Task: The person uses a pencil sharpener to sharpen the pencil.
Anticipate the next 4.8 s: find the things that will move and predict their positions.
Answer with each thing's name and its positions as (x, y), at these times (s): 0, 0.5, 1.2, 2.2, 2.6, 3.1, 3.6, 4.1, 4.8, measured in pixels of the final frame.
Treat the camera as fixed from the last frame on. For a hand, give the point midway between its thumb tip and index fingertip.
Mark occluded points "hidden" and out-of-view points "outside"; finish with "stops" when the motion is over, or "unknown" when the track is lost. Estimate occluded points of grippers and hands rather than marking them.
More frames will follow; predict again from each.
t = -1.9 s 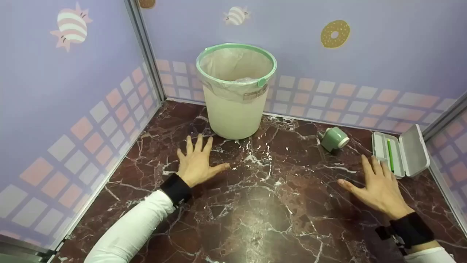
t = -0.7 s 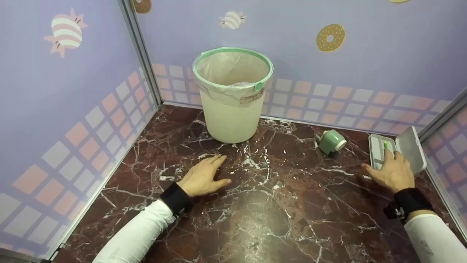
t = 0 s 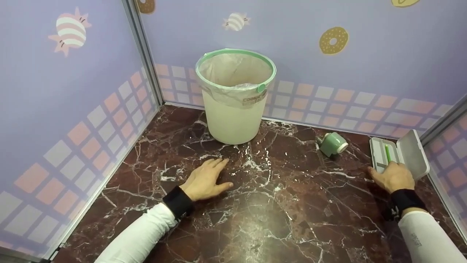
white hinged pencil case: (399, 156) (402, 160) (405, 172) (387, 184) (381, 186) (364, 187) (345, 185) (327, 181) (305, 179)
left hand: (228, 168) (228, 167) (229, 168) (237, 166) (238, 166) (240, 167) (245, 169) (263, 179) (279, 179)
right hand: (378, 167) (380, 173) (378, 181) (361, 194) (357, 197) (349, 202) (337, 205) (324, 204) (308, 201)

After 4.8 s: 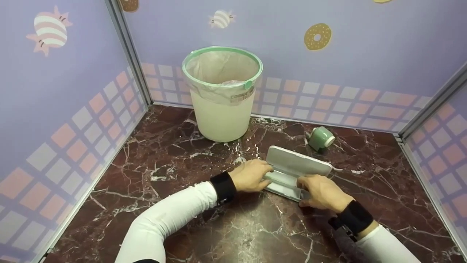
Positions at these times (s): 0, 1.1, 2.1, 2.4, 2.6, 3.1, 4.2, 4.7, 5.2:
white hinged pencil case: (294, 173) (277, 169) (272, 170) stops
green pencil: hidden hidden (269, 179) (270, 178) (271, 177) (270, 169) (268, 166) (269, 169) (272, 173)
left hand: (269, 174) (258, 177) (258, 177) (259, 177) (259, 176) (258, 169) (255, 169) (254, 172) (256, 175)
right hand: (298, 194) (282, 186) (278, 179) (278, 178) (278, 178) (282, 172) (314, 138) (323, 126) (317, 128)

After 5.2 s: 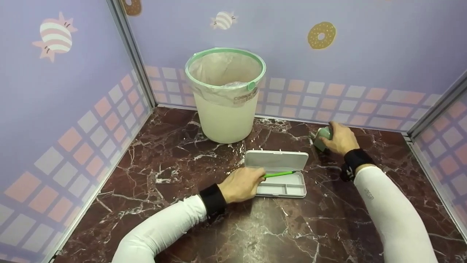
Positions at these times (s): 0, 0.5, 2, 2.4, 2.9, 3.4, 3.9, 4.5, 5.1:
green hand-crank pencil sharpener: (324, 138) (324, 136) (328, 163) (326, 175) (325, 185) (325, 189) (325, 194) (326, 194) (327, 187)
right hand: (322, 128) (319, 131) (320, 156) (317, 168) (316, 177) (316, 179) (314, 188) (323, 189) (317, 180)

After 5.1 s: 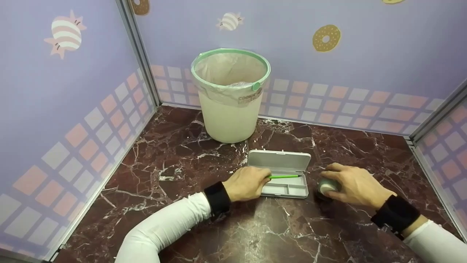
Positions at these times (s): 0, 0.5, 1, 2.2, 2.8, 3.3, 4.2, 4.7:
green pencil: (282, 177) (288, 183) (292, 185) (299, 180) (300, 180) (304, 180) hidden hidden
green hand-crank pencil sharpener: (329, 187) (327, 183) (324, 182) (321, 184) (320, 184) (319, 184) (329, 188) (333, 190)
left hand: (265, 178) (272, 183) (277, 183) (280, 178) (280, 178) (288, 180) (331, 182) (326, 189)
right hand: (319, 180) (321, 178) (320, 184) (313, 185) (313, 186) (312, 186) (322, 185) (336, 200)

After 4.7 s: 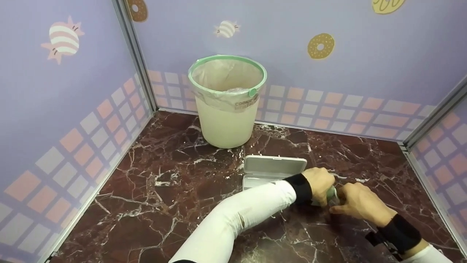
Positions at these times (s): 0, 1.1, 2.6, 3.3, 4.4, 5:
right hand: (332, 205) (341, 190) (334, 208) (342, 210) (341, 193) (337, 188)

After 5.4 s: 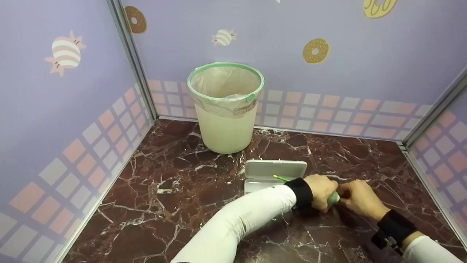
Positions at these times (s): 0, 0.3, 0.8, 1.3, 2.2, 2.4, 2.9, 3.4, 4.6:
right hand: (334, 196) (332, 203) (336, 211) (340, 214) (346, 195) (345, 191) (344, 194) (343, 198) (342, 212)

